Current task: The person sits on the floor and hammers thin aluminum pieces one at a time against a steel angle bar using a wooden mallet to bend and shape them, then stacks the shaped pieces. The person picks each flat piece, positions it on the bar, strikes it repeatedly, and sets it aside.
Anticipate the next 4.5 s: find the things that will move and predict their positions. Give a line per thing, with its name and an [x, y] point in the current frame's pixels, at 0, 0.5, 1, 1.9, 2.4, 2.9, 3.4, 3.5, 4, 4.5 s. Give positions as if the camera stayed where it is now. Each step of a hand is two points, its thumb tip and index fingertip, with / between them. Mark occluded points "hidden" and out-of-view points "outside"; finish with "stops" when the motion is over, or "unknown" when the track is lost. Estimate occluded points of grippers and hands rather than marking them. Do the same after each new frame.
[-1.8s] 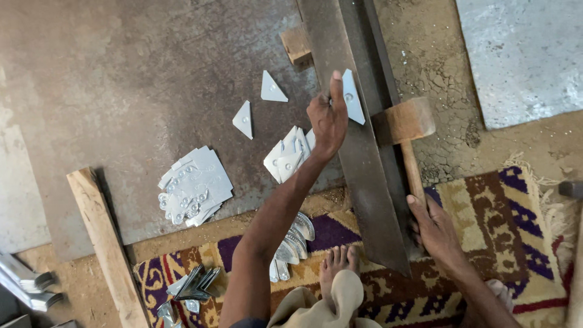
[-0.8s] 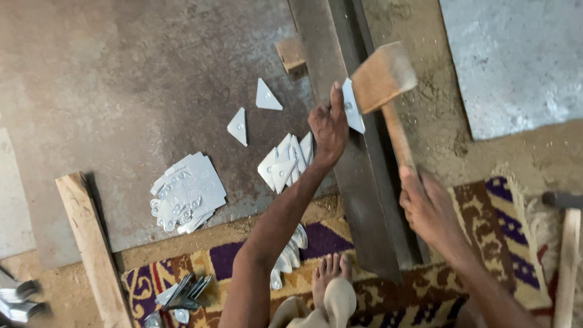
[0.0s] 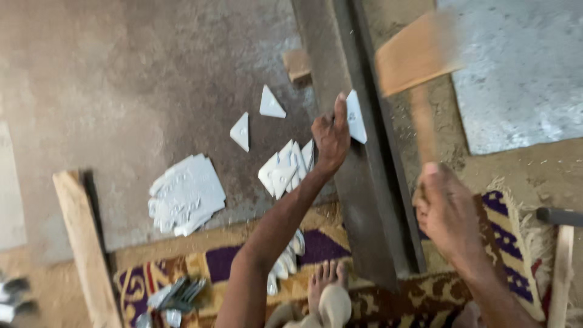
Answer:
wooden mallet: [416, 73] [432, 113] [420, 130] [392, 157] [393, 157] [442, 120] [441, 110] [380, 112] [422, 80] [480, 93]
triangular aluminum piece: [354, 117] [355, 118] [353, 120] [288, 174] stops
triangular aluminum piece: [241, 132] [241, 132] [241, 132] [239, 132] [342, 118] [353, 120] [355, 121] [358, 134] [356, 122] [356, 122]
left hand: [345, 113]/[343, 98] [341, 104]/[340, 132] [339, 104]/[338, 124] [248, 138]/[224, 129] [345, 115]/[338, 119] [342, 114]/[344, 108] [341, 109]/[346, 123] [343, 110]/[343, 110] [346, 114]/[341, 103] [345, 109]/[347, 128]
right hand: [429, 174]/[418, 195] [429, 201]/[421, 192] [426, 212]/[421, 216] [401, 218]/[400, 229] [402, 220]/[401, 222] [442, 219]/[425, 236] [426, 203]/[415, 214] [403, 197]/[399, 216] [431, 179]/[417, 199] [446, 196]/[433, 203]

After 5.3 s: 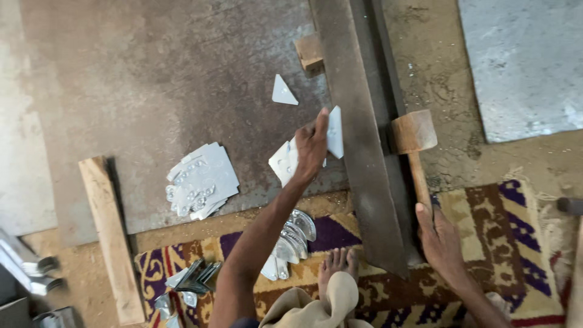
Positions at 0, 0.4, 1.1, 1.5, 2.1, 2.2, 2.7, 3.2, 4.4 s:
wooden mallet: [412, 142] [410, 143] [410, 145] [410, 145] [413, 132] [434, 112] [465, 86] [401, 80] [448, 111]
triangular aluminum piece: [334, 132] [308, 138] stops
triangular aluminum piece: [282, 92] [282, 92] [273, 100] [334, 99] [367, 106] [368, 107] stops
left hand: [324, 117]/[324, 143] [295, 96]/[268, 87] [289, 109]/[263, 100] [335, 97]/[334, 101] [354, 92]/[357, 115] [355, 98]/[362, 107] [355, 95]/[358, 119] [356, 93]/[359, 118] [360, 96]/[363, 111]
right hand: [420, 208]/[418, 220] [415, 203]/[412, 210] [414, 206]/[410, 214] [414, 206]/[412, 213] [424, 202]/[416, 218] [444, 199]/[428, 217] [442, 181]/[430, 197] [420, 168]/[419, 170] [447, 196]/[437, 212]

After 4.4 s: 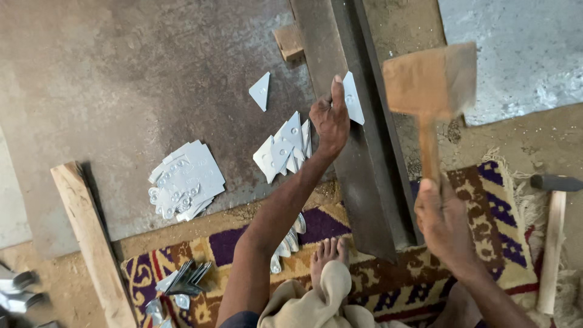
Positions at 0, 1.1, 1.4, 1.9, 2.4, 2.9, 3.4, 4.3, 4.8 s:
wooden mallet: [427, 96] [393, 129] [392, 131] [391, 130] [421, 91] [430, 67] [375, 80] [376, 71] [415, 50]
triangular aluminum piece: [353, 98] [295, 130] stops
triangular aluminum piece: [261, 91] [261, 91] [261, 89] [339, 91] [351, 94] [350, 97] stops
left hand: [341, 84]/[345, 100] [255, 105]/[233, 98] [271, 95]/[243, 73] [345, 79]/[337, 88] [336, 79]/[345, 99] [337, 83]/[345, 98] [336, 84]/[345, 100] [339, 84]/[348, 104] [337, 84]/[342, 98]
right hand: [429, 179]/[420, 195] [397, 188]/[395, 196] [398, 190]/[398, 192] [398, 192]/[402, 190] [430, 186]/[415, 205] [420, 167]/[411, 182] [396, 162]/[394, 158] [404, 161]/[400, 167] [429, 151]/[416, 172]

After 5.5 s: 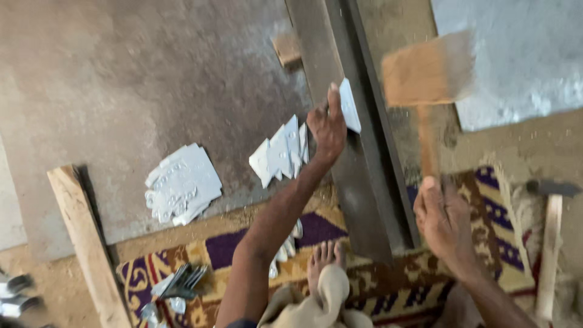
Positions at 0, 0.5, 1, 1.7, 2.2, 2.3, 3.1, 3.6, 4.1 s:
wooden mallet: [424, 87] [450, 121] [466, 131] [462, 134] stops
triangular aluminum piece: [349, 107] [309, 115] [259, 155] hidden hidden hidden hidden hidden hidden
left hand: [334, 96]/[332, 82] [322, 101]/[318, 126] [267, 157]/[258, 152] [289, 163]/[257, 146] [284, 164]/[254, 149] [285, 164]/[255, 149] [291, 167]/[267, 148] [292, 168]/[266, 149] [294, 178]/[267, 149]
right hand: [428, 180]/[421, 198] [447, 186]/[443, 203] [458, 180]/[475, 186] [285, 139]/[301, 116] [286, 151]/[297, 146] [285, 153]/[297, 148] [280, 159]/[288, 150] [279, 161]/[287, 151] [281, 165]/[289, 152]

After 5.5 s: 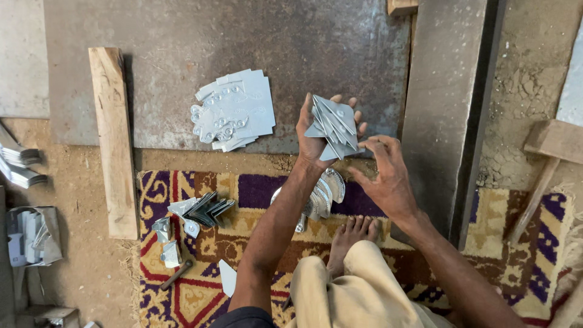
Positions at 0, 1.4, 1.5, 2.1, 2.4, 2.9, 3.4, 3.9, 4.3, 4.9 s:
stack of triangular aluminum pieces: [332, 127] [350, 132] [350, 132] [353, 145] [348, 143] [353, 150] [364, 160] [350, 173] [352, 187] [331, 207]
left hand: [307, 98]/[340, 97] [330, 114]/[366, 118] [327, 115]/[364, 118] [328, 120]/[365, 127] [323, 118]/[357, 121] [371, 142]/[367, 132] [376, 158]/[380, 140] [351, 149]/[366, 151] [353, 166]/[369, 172] [330, 199]/[346, 201]
right hand: [349, 171]/[361, 145] [344, 161]/[348, 149] [343, 161]/[348, 148] [368, 140]/[372, 132] [356, 178]/[372, 143] [371, 163]/[372, 148] [362, 176]/[360, 165] [347, 204]/[374, 139] [343, 216]/[352, 156] [324, 238]/[320, 183]

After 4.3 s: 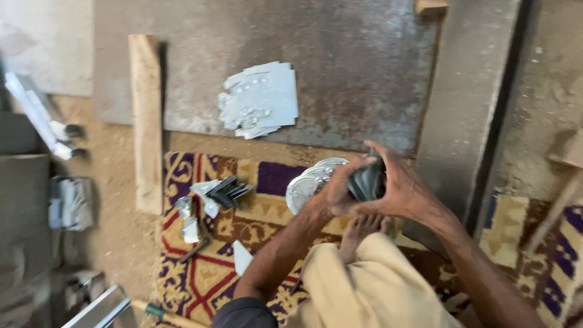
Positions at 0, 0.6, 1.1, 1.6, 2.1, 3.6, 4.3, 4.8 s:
stack of triangular aluminum pieces: [367, 179] [346, 197] [334, 215] [266, 237] [201, 273] hidden hidden hidden
rounded embossed aluminum piece: hidden hidden hidden hidden hidden [361, 139] [402, 157] [399, 155]
small bunch of rounded aluminum pieces: hidden hidden hidden hidden hidden [367, 139] [405, 155] [403, 155]
left hand: [370, 159]/[385, 167] [345, 190]/[361, 193] [332, 203]/[348, 207] [274, 238]/[276, 230] [216, 269]/[201, 275] [359, 147]/[356, 139] [395, 186]/[397, 137] [394, 180]/[393, 137]
right hand: [357, 207]/[370, 150] [336, 225]/[337, 173] [325, 237]/[319, 200] [340, 209]/[342, 186] [380, 173]/[387, 164] [350, 198]/[394, 131] [384, 199]/[411, 127] [389, 196]/[409, 128]

